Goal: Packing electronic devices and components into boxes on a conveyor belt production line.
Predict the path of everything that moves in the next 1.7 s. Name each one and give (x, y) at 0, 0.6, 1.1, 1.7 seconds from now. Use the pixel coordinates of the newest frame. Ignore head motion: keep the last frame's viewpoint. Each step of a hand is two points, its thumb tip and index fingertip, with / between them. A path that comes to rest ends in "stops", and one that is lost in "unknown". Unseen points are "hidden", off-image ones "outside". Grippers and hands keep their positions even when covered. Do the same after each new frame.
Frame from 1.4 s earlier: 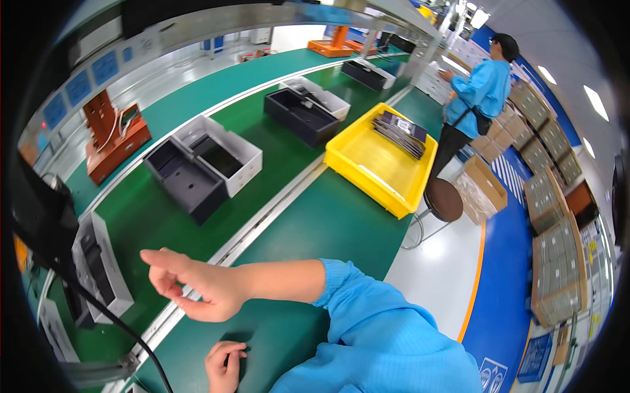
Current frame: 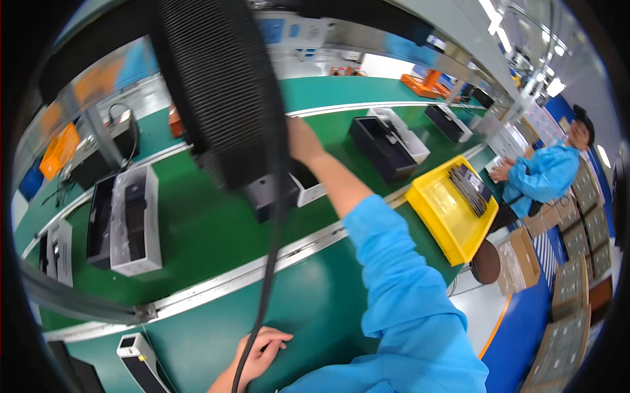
white handheld terminal with black screen: (303, 176) (287, 161) (284, 167) (281, 174)
left hand: (280, 339)/(291, 335) (289, 336)/(300, 335) (291, 335)/(302, 328) (293, 331)/(304, 325)
right hand: (289, 133)/(286, 111) (263, 143)/(276, 119) (270, 153)/(284, 123) (267, 152)/(273, 118)

